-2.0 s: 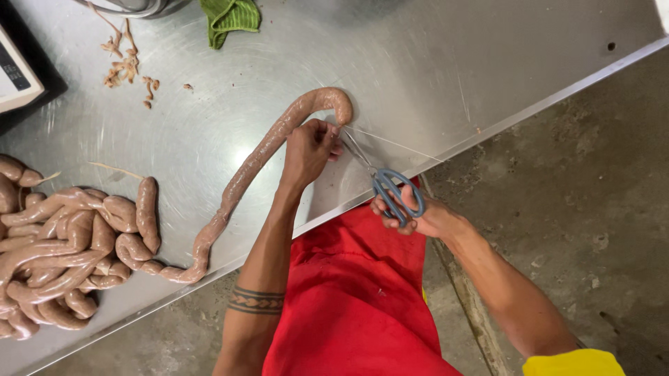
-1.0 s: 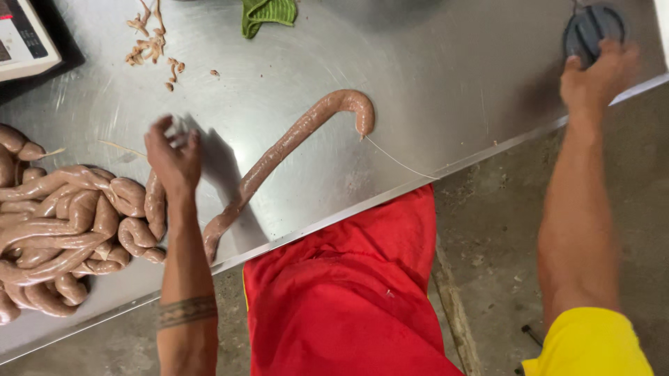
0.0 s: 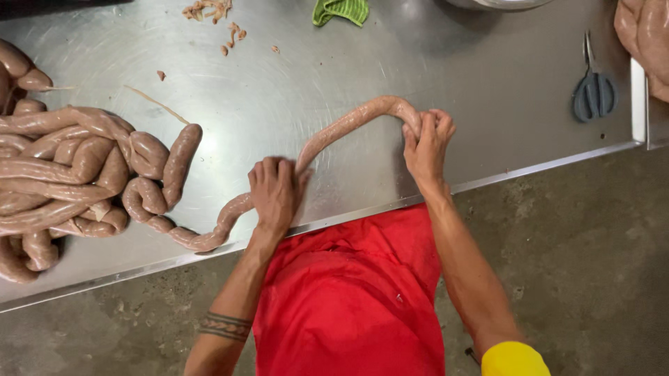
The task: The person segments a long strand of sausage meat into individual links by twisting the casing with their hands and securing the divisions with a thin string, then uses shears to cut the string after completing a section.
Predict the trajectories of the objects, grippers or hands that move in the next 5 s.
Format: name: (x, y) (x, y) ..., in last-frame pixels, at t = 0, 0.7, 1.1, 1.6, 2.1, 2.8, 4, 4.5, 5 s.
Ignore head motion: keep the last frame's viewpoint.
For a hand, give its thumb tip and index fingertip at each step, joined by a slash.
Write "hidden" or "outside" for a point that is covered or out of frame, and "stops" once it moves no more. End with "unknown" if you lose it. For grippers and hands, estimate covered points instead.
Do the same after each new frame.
long sausage strand: (309, 153) (320, 152) (320, 158) (302, 168) (281, 195) (256, 219) (291, 183) (231, 203) (282, 191)
thin white string: (437, 161) (437, 161) (437, 161) (463, 174) (468, 193) (420, 147) (468, 165) (449, 222) (430, 145)
left hand: (306, 172)/(284, 160) (313, 172)/(306, 154) (413, 130)/(421, 103) (422, 108)/(427, 94) (432, 112)/(427, 98) (426, 129)/(428, 121) (389, 100)/(402, 75) (393, 113)/(417, 108) (389, 122)/(392, 79)
right hand: (412, 123)/(425, 110) (335, 133)/(330, 98) (467, 116)/(478, 94) (512, 234)/(516, 220) (544, 287)/(535, 276) (452, 168)/(497, 120) (395, 136)/(407, 104) (501, 310)/(491, 306) (449, 137)/(466, 118)

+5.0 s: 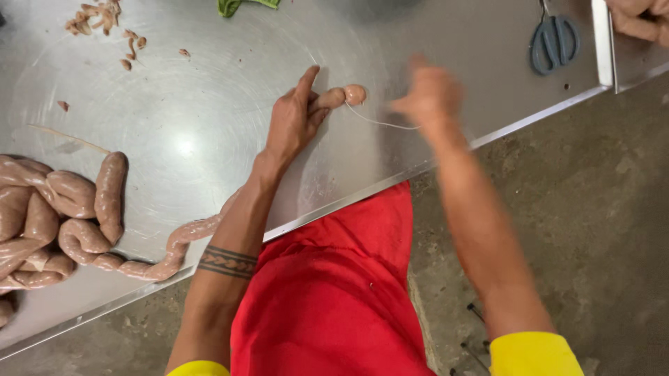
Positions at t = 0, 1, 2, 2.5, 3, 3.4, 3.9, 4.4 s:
long sausage strand: (230, 205) (233, 189) (240, 191) (243, 184) (232, 207) (234, 208) (210, 229) (271, 171)
thin white string: (382, 123) (397, 123) (381, 139) (381, 220) (361, 148) (351, 227) (399, 219) (399, 219)
left hand: (326, 112)/(316, 65) (315, 119)/(302, 72) (307, 140)/(288, 95) (311, 127)/(321, 111) (295, 166)/(268, 118) (296, 153)/(288, 140) (278, 208)/(278, 175) (192, 218)/(174, 216)
right hand: (398, 111)/(413, 88) (423, 93)/(443, 62) (418, 111)/(455, 77) (482, 313)/(467, 292) (400, 135)/(430, 101) (427, 274)/(422, 262) (520, 260)/(518, 249) (371, 107)/(367, 80)

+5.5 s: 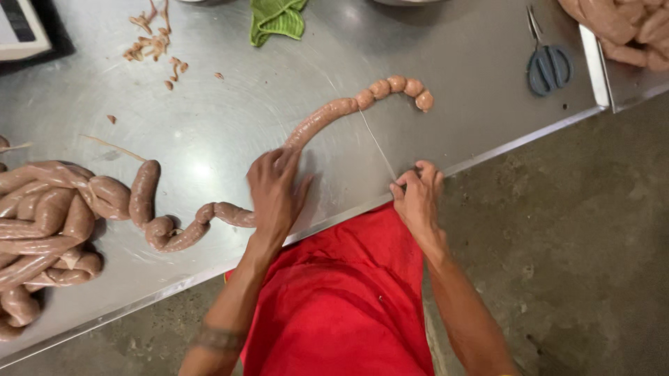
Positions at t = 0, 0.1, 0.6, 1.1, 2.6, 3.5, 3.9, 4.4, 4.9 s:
long sausage strand: (298, 138) (279, 160) (289, 148) (293, 166) (291, 174) stops
thin white string: (379, 148) (391, 134) (430, 209) (400, 126) (438, 212) (403, 186) (463, 160) (361, 176) (442, 183)
left hand: (307, 180)/(298, 153) (339, 151)/(346, 127) (366, 121)/(375, 117) (353, 131)/(342, 90) (350, 143)/(347, 140) (344, 140)/(364, 123) (340, 146)/(351, 111) (348, 138)/(344, 114) (356, 134)/(344, 114)
right hand: (395, 184)/(404, 176) (430, 163)/(433, 158) (512, 322)/(501, 316) (418, 107)/(424, 74) (537, 302)/(527, 287) (456, 228)/(488, 199) (593, 199)/(597, 189) (417, 245)/(418, 206) (546, 243)/(565, 231)

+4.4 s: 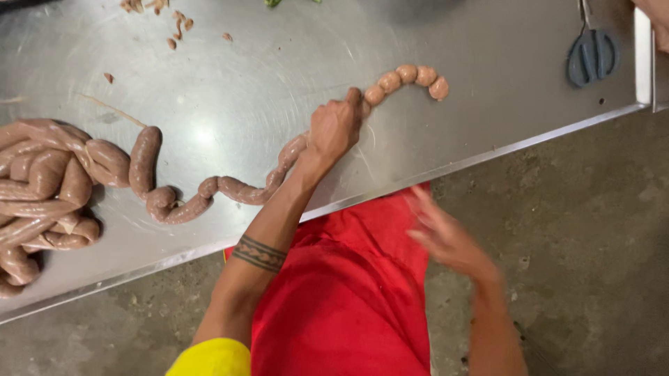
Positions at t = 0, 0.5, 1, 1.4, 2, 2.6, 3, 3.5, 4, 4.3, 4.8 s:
long sausage strand: (289, 155) (287, 151) (290, 155) (286, 149) (293, 151) (273, 124) (280, 122) (268, 117) (267, 123) (249, 141) (273, 124)
thin white string: (367, 162) (450, 173) (361, 177) (439, 212) (393, 145) (393, 145) (393, 145) (393, 145) (443, 175) (509, 151) (480, 133)
left hand: (356, 118)/(354, 91) (366, 115)/(354, 92) (363, 120)/(340, 100) (364, 102)/(350, 87) (197, 222)/(184, 220) (238, 207)/(189, 187) (232, 203)/(228, 198) (248, 194)/(227, 174) (350, 91)/(368, 84) (344, 99)/(358, 84) (368, 88)/(383, 81)
right hand: (419, 239)/(424, 197) (550, 244)/(570, 232) (388, 236)/(392, 176) (505, 296)/(493, 294) (437, 113)/(480, 76) (414, 56)/(422, 32) (219, 187)/(201, 156) (401, 133)/(426, 124) (518, 270)/(506, 261) (643, 246)/(652, 231) (529, 178)/(587, 128)

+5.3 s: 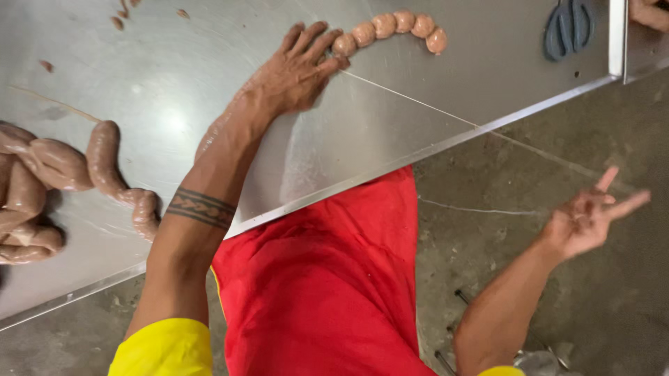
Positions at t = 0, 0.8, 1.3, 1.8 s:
long sausage strand: (217, 127) (220, 133) (223, 149) (208, 159)
thin white string: (481, 127) (406, 199) (418, 99) (389, 194)
left hand: (320, 79)/(346, 57) (308, 75)/(321, 63) (299, 101)/(293, 55) (275, 98)/(277, 74)
right hand: (595, 213)/(634, 199) (501, 312)/(493, 310) (488, 87)/(505, 76) (492, 299)/(479, 286)

